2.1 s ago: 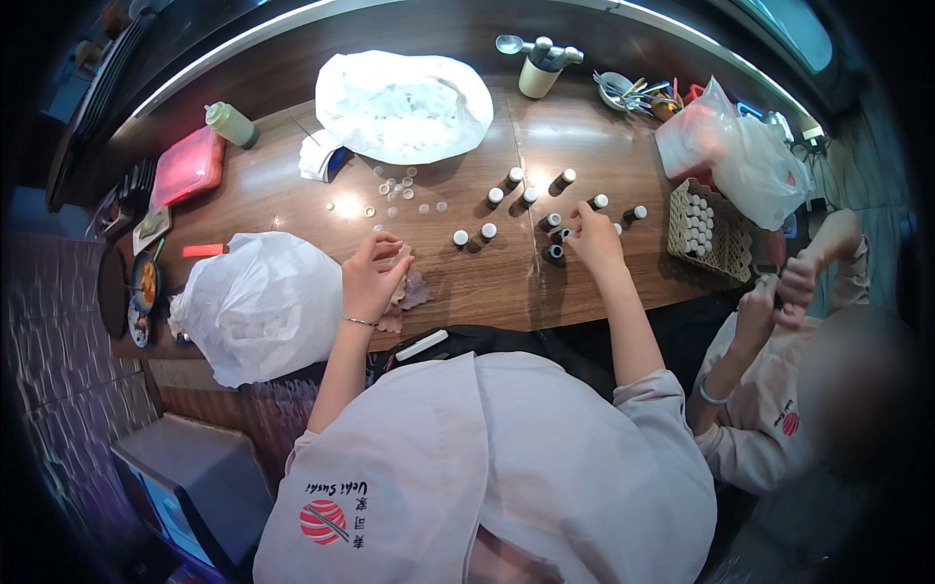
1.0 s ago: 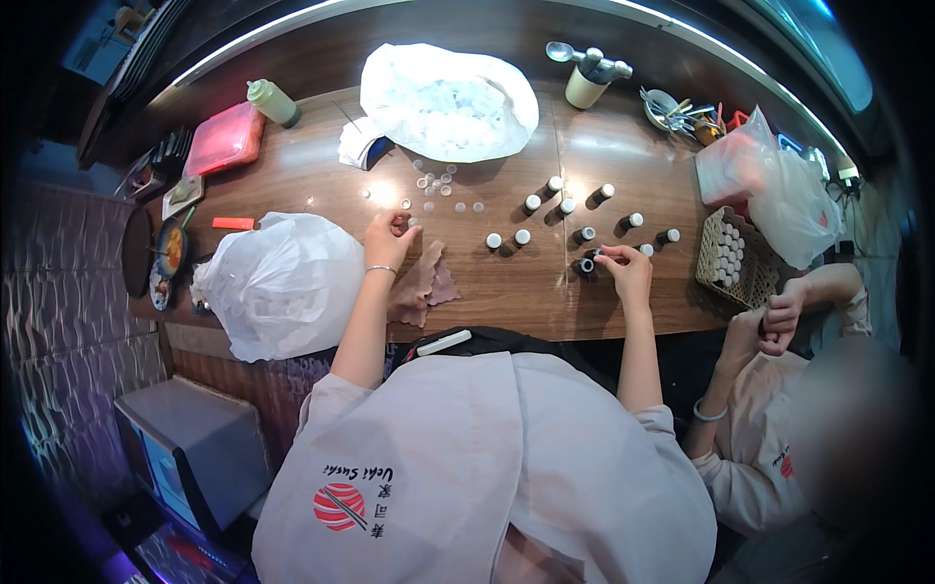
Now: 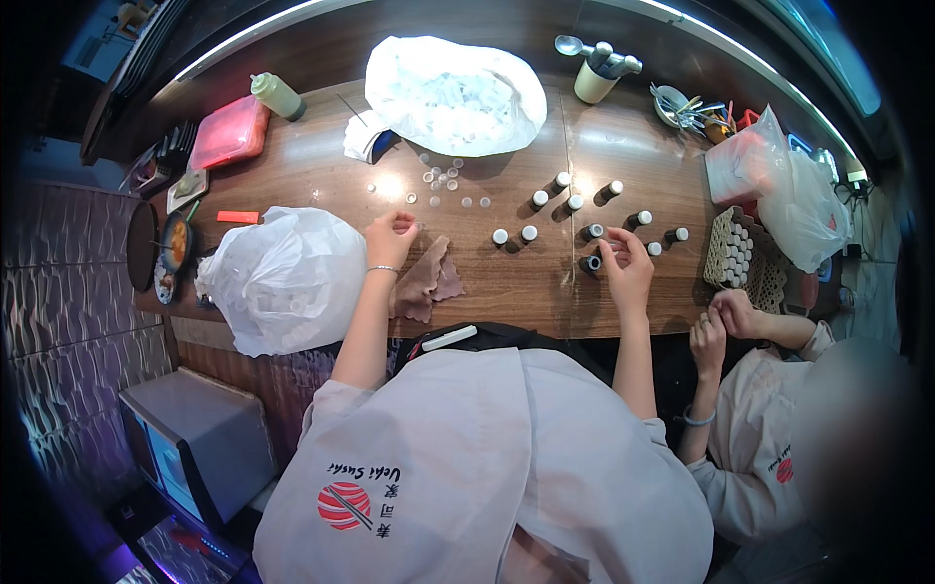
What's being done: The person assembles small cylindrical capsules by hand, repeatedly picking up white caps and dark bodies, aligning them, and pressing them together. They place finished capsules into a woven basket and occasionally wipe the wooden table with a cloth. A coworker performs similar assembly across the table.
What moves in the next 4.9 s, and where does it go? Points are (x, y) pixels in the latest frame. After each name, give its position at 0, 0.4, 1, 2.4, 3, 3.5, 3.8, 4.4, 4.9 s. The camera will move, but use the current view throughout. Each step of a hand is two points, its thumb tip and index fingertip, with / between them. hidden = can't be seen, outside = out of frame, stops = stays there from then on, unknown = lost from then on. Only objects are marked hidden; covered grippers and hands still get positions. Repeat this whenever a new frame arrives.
small clear plastic plug: (415, 223) (500, 264) (568, 261) (595, 261) stops
left hand: (416, 226)/(410, 221) (499, 266)/(488, 248) (510, 274)/(507, 255) (475, 264)/(475, 249) (502, 250)/(502, 236) (482, 264)/(481, 252) (486, 287)/(488, 283) (529, 283)/(529, 282) (537, 281)/(535, 279)
right hand: (600, 246)/(608, 231) (506, 279)/(508, 263) (567, 268)/(572, 259) (686, 246)/(704, 231) (833, 270)/(835, 270) (805, 244)/(821, 245) (729, 294)/(740, 284) (716, 318)/(725, 312) (718, 308)/(724, 300)

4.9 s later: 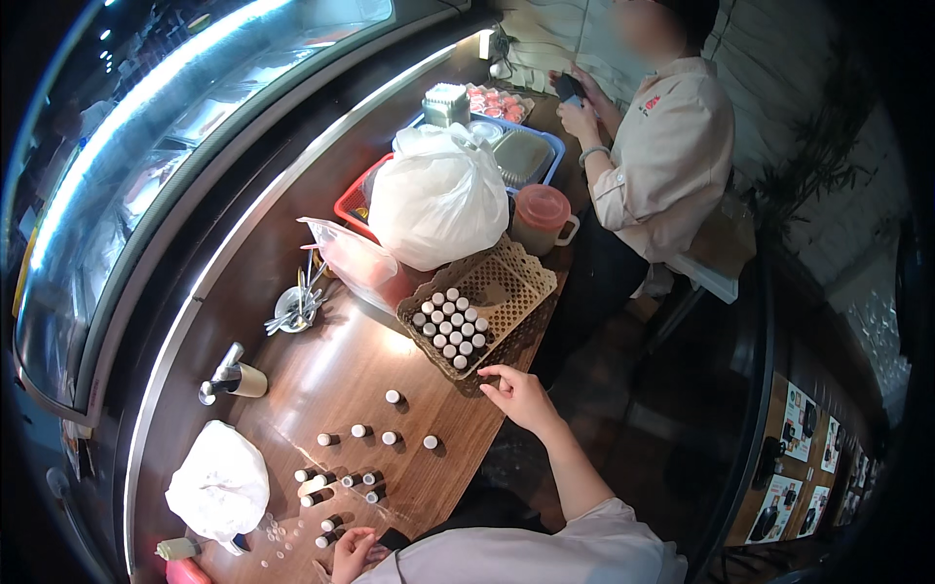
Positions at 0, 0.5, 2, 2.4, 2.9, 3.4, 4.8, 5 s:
black compartment holder: (568, 91) (568, 91) (476, 483) outside hidden hidden hidden hidden
left hand: (372, 536)/(372, 532) (373, 542)/(374, 535) (369, 554)/(358, 539) outside/(277, 522) unknown
right hand: (485, 389)/(484, 373) (480, 407)/(479, 390) (490, 515)/(487, 463) outside/(342, 538) outside unknown

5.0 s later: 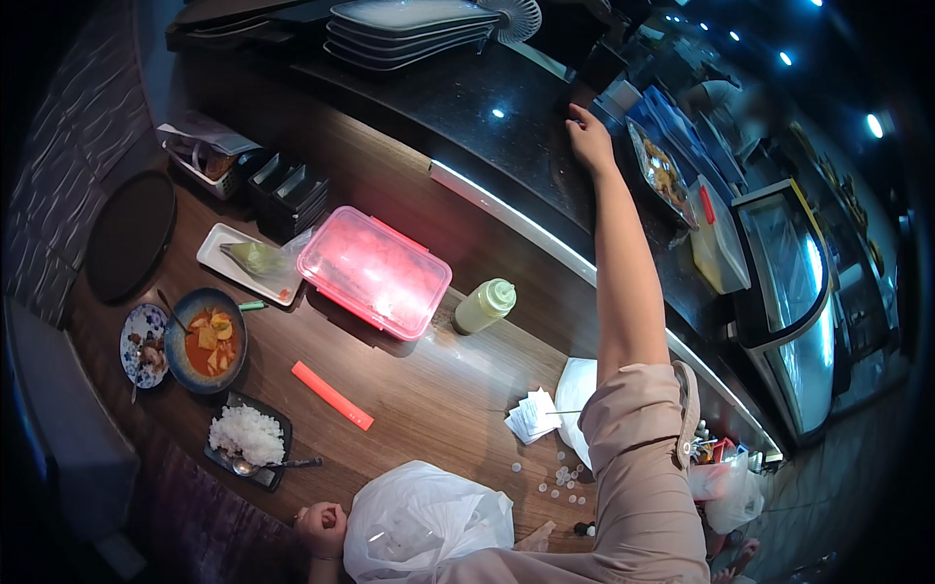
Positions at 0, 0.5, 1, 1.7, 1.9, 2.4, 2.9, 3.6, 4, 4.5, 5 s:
handful of white caps: hidden hidden hidden hidden hidden hidden hidden hidden hidden (624, 413) (649, 525)
left hand: (337, 508)/(333, 511) (334, 504)/(330, 508) (326, 487)/(322, 489) (275, 544)/(270, 541) (397, 579)/(389, 575) (581, 514)/(585, 506) (601, 471)/(605, 463) (586, 434)/(586, 414) (567, 432)/(576, 415) (615, 425)/(609, 404) (636, 534)/(635, 521)
right hand: (566, 120)/(572, 107) (576, 113)/(570, 93) (619, 468)/(622, 460) (693, 538)/(697, 533) (691, 539)/(694, 534) (655, 550)/(657, 543) (638, 550)/(639, 543) (635, 551)/(635, 545) (629, 547)/(629, 541) (622, 549)/(622, 544) (649, 508)/(632, 497)

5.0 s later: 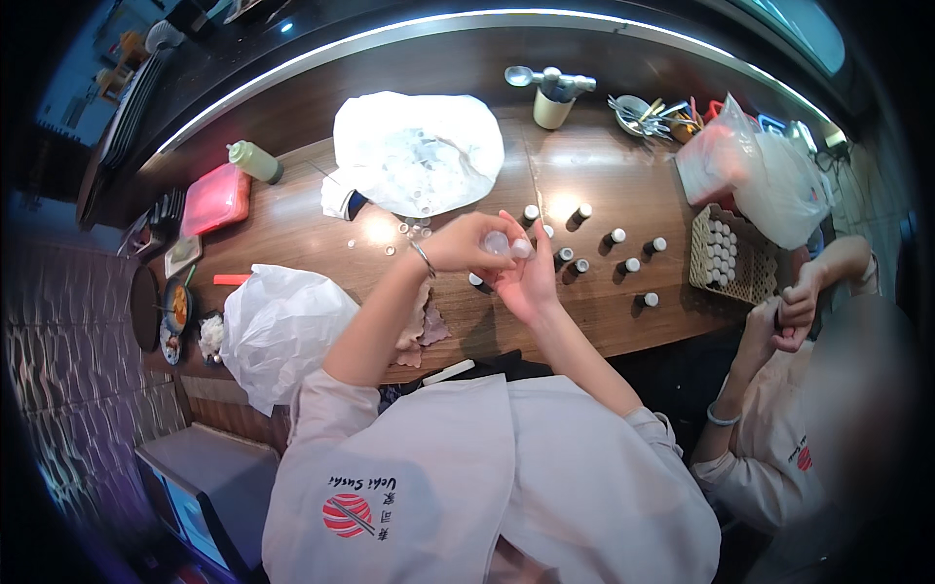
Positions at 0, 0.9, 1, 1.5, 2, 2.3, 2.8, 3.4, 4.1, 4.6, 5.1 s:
small dark bottle: (564, 257) (564, 257) (564, 257) (564, 257) (564, 257) (564, 257) (559, 266) (553, 278) (553, 318) (540, 347) (532, 333)
handful of white caps: (507, 244) (571, 298) (560, 294) (531, 283) (531, 297) (570, 318) stops
white bottle cap: hidden hidden hidden hidden hidden (577, 264) (561, 253) (567, 280) (563, 319) (549, 344) hidden
left hand: (513, 266)/(516, 247) (417, 168)/(397, 154) (412, 159)/(390, 137) (465, 264)/(454, 234) (510, 273)/(508, 252) (542, 272)/(546, 256) (539, 271)/(541, 260) (559, 292)/(561, 276) (562, 336)/(556, 327) (545, 367)/(544, 352) (539, 343)/(537, 332)
right hand: (540, 221)/(500, 216) (541, 282)/(537, 284) (533, 282)/(534, 278) (523, 298)/(527, 274) (528, 296)/(527, 276) (572, 269)/(581, 254) (558, 259)/(563, 250) (565, 291)/(568, 270) (562, 329)/(579, 305) (539, 348)/(554, 328) (527, 320)/(540, 314)

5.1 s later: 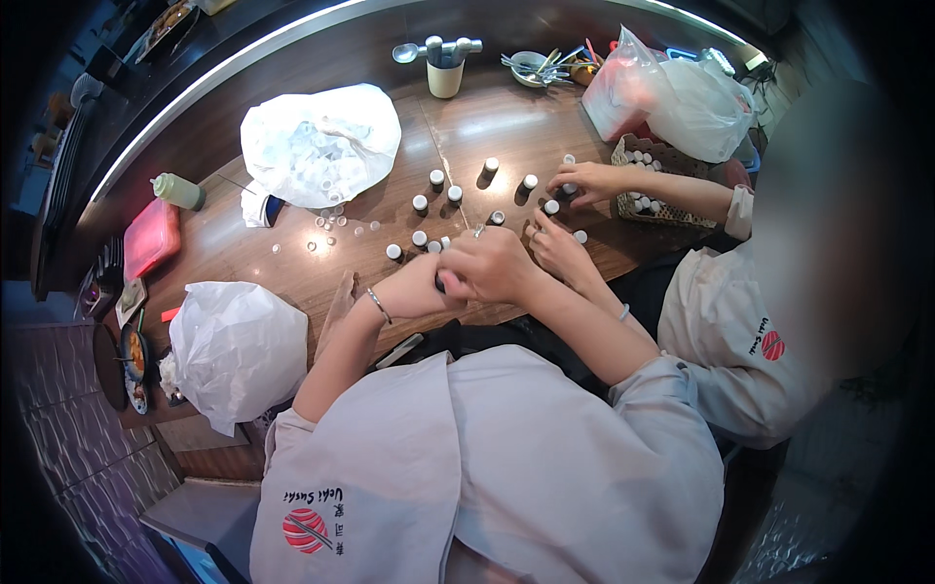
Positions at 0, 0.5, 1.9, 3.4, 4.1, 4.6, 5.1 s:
small dark bottle: (443, 282) (436, 261) (596, 214) stops
small dark bottle: (495, 219) (495, 219) (495, 219) (465, 269) (433, 333) (445, 298) (443, 278)
white bottle cap: hidden hidden hidden (480, 264) (463, 283) (449, 299) (452, 262)
left hand: (464, 299)/(461, 289) (456, 278)/(454, 267) (444, 254)/(442, 239) (494, 289)/(498, 278) (440, 362)/(450, 357) (472, 320)/(470, 313) (479, 289)/(476, 277)
right hand: (442, 275)/(455, 267) (435, 255)/(447, 256) (452, 250)/(468, 236) (493, 273)/(480, 255) (470, 347)/(433, 349) (470, 305)/(445, 288) (459, 278)/(464, 251)

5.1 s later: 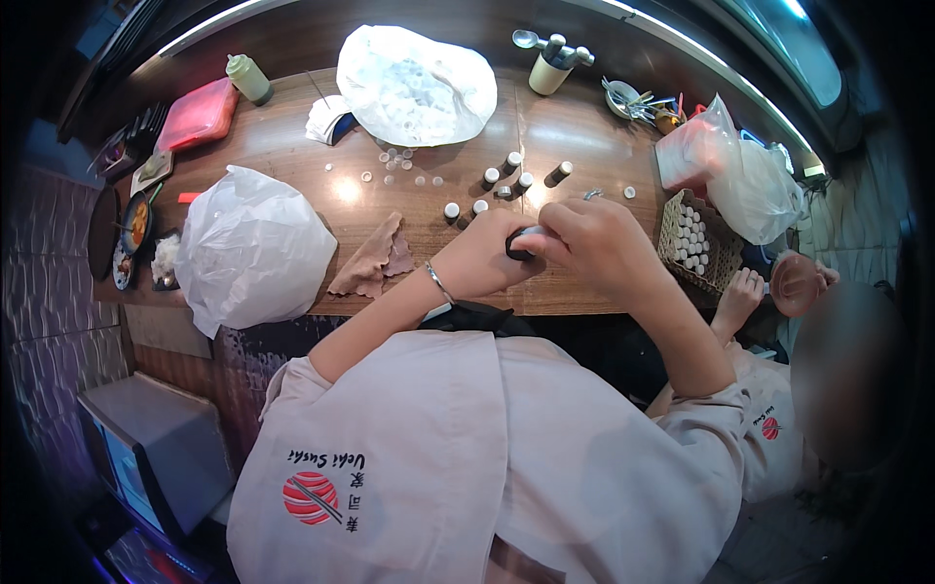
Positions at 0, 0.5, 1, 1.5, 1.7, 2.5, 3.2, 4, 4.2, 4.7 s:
small dark bottle: (519, 244) (514, 257) (489, 231) (527, 228) (544, 227) hidden hidden hidden hidden hidden
small dark bottle: (620, 263) (620, 263) (620, 263) (620, 263) (620, 263) (611, 241) (715, 223) hidden hidden hidden
white bottle cap: (533, 232) hidden hidden hidden (554, 227) hidden hidden hidden hidden hidden
left hand: (541, 268)/(540, 257) (535, 284)/(533, 269) (510, 245)/(506, 235) (494, 241)/(493, 219) (490, 253)/(485, 211) (449, 257)/(445, 226) (434, 252)/(433, 228) (420, 237)/(420, 221) (418, 242)/(418, 225) (421, 244)/(421, 229)
right hand: (535, 249)/(547, 226) (521, 255)/(537, 235) (501, 230)/(519, 231) (492, 219)/(506, 233) (543, 234)/(558, 231) (596, 243)/(619, 236) (709, 224)/(722, 223) (706, 231)/(708, 235) (705, 238)/(704, 240) (690, 234)/(700, 236)

